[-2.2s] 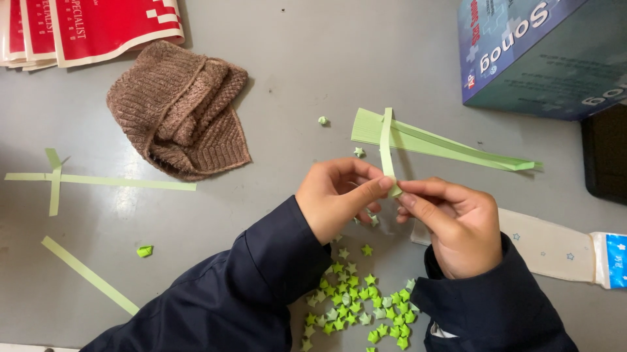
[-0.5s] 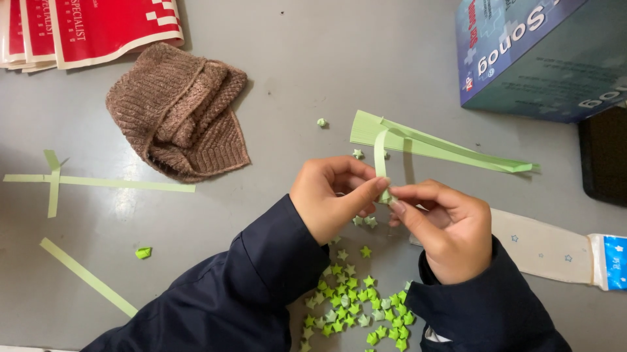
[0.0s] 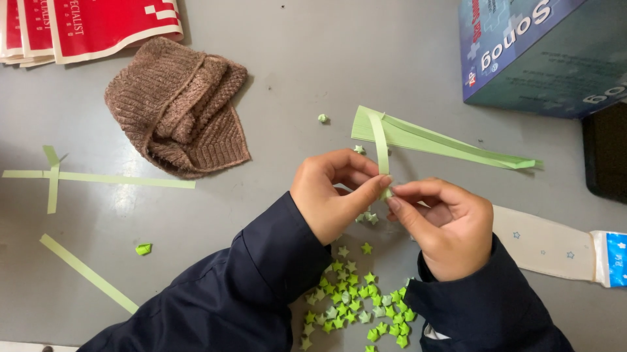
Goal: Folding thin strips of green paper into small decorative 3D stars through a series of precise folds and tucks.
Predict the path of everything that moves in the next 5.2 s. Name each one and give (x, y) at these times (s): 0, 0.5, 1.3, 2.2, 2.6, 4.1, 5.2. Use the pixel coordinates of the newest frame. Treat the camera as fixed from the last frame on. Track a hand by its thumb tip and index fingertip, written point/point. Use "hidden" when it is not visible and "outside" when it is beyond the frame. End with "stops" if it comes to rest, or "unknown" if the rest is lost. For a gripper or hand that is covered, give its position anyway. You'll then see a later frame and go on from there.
light green paper strip with folded star knot: (384, 170) (388, 172) (382, 166) (385, 173) (392, 179) (404, 226) (398, 190)
left hand: (382, 181)/(379, 176) (388, 183)/(382, 178) (381, 175)/(375, 172) (390, 183)/(386, 185) (399, 194)/(395, 195) (384, 184)/(396, 182) (389, 192)/(398, 182)
right hand: (388, 202)/(398, 192) (386, 201)/(400, 191) (394, 197)/(397, 193) (400, 200)/(403, 187) (402, 208)/(407, 189) (393, 199)/(403, 192) (397, 195)/(412, 183)

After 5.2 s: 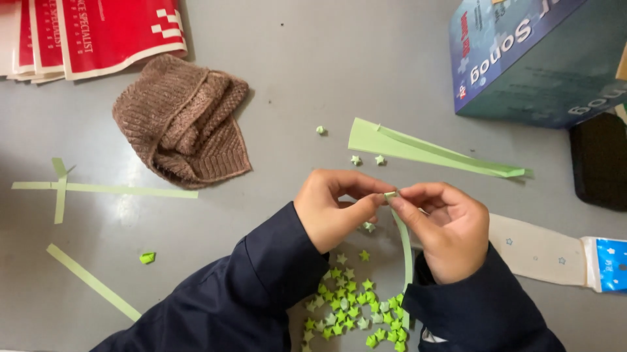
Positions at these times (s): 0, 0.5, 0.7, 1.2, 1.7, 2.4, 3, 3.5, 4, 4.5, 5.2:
light green paper strip with folded star knot: (392, 197) (391, 197) (389, 197) (388, 197) (399, 216) (393, 197) (395, 204) (394, 195) (397, 212) (401, 199) (393, 205)
left hand: (383, 199)/(392, 189) (386, 188)/(386, 187) (384, 186)/(385, 186) (385, 184)/(385, 186) (395, 206)/(400, 196) (386, 185)/(391, 185) (394, 197)/(399, 202) (388, 194)/(392, 190) (393, 209)/(408, 202) (394, 198)/(395, 204) (388, 210)/(392, 197)
right hand: (391, 201)/(406, 190) (394, 205)/(405, 186) (394, 204)/(405, 184) (394, 207)/(398, 199) (408, 213)/(411, 211) (402, 204)/(408, 191) (399, 207)/(407, 193) (402, 202)/(410, 187) (405, 216)/(411, 195) (398, 210)/(404, 193) (388, 210)/(400, 210)

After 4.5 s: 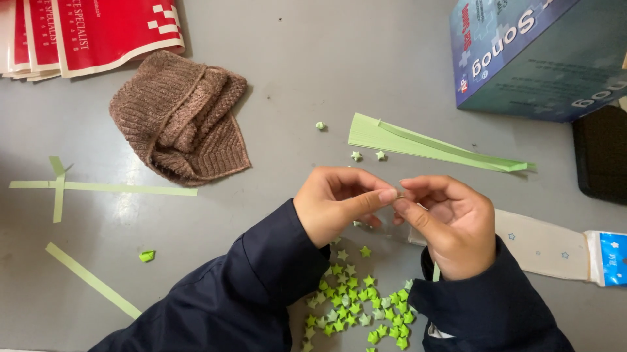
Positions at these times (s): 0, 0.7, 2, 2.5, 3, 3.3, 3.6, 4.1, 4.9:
light green paper strip with folded star knot: (400, 194) (392, 200) (393, 198) (392, 197) (390, 201) (396, 197) (390, 192) (392, 196) (389, 198)
left hand: (393, 193)/(394, 199) (386, 205)/(391, 192) (400, 208)/(402, 183) (389, 196)/(393, 181) (394, 199)/(402, 189) (394, 196)/(404, 185) (386, 185)/(389, 179) (391, 190)/(394, 182) (387, 200)/(388, 187)
right hand: (397, 205)/(403, 188) (387, 206)/(399, 205) (398, 200)/(408, 194) (404, 201)/(409, 189) (396, 208)/(406, 197) (394, 202)/(408, 198) (395, 201)/(406, 195) (398, 204)/(407, 194) (394, 201)/(399, 192)

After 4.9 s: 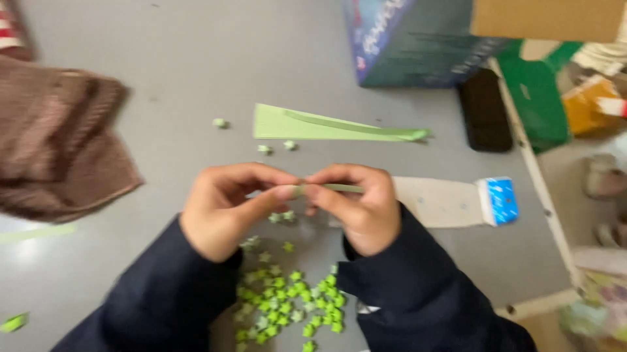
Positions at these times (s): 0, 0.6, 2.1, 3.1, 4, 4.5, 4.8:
left hand: (296, 193)/(296, 179) (295, 201)/(310, 180) (282, 173)/(291, 168) (293, 187)/(297, 170) (303, 187)/(314, 171) (290, 173)/(294, 165) (295, 180)/(296, 170)
right hand: (304, 192)/(310, 181) (301, 194)/(318, 193) (315, 184)/(311, 184) (316, 182)/(312, 185) (304, 189)/(311, 186) (317, 180)/(314, 183) (316, 182)/(315, 184)

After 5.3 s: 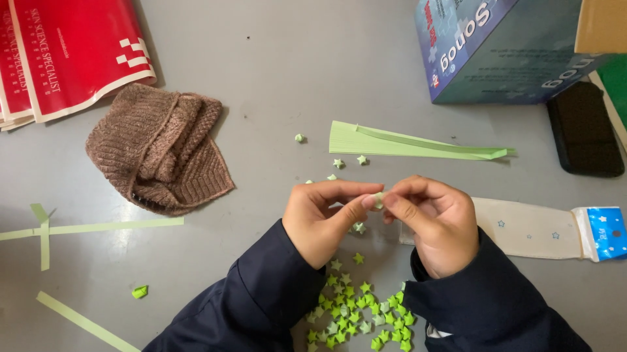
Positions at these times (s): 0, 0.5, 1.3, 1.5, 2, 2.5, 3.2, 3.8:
light green paper strip with folded star knot: (379, 199) (376, 197) (380, 208) (381, 215) (382, 203) (381, 200) (378, 203) (386, 209)
left hand: (375, 198)/(377, 187) (370, 196)/(366, 176) (378, 204)/(380, 199) (381, 208)/(386, 206) (373, 202)/(373, 178) (382, 210)/(378, 183) (368, 201)/(368, 180) (366, 201)/(369, 187)
right hand: (386, 195)/(391, 197) (375, 212)/(381, 191) (389, 208)/(389, 210) (385, 222)/(392, 220) (383, 210)/(392, 194) (375, 209)/(387, 192) (370, 204)/(373, 191) (393, 222)/(389, 202)

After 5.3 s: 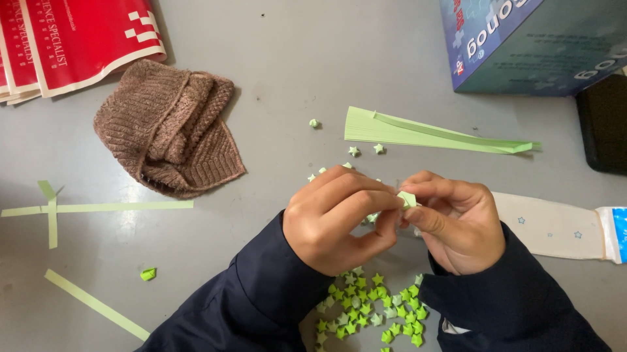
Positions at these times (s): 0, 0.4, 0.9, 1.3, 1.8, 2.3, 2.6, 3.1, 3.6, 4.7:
light green paper strip with folded star knot: (407, 199) (404, 202) (408, 200) (410, 199) (403, 208) (404, 210) (406, 211) (402, 217) (403, 218) (394, 211)
left hand: (390, 198)/(395, 204) (390, 200)/(386, 207) (384, 199)/(390, 204) (392, 205)/(400, 200) (401, 217)/(391, 205) (395, 212)/(392, 198) (398, 212)/(399, 198) (395, 219)/(394, 212) (395, 215)/(396, 211) (402, 229)/(407, 200)
right hand: (409, 218)/(408, 193) (408, 221)/(407, 195) (409, 217)/(410, 193) (412, 216)/(411, 191) (407, 224)/(405, 196) (405, 228)/(405, 202) (403, 229)/(408, 203) (398, 236)/(404, 209) (397, 230)/(404, 209) (407, 210)/(402, 217)

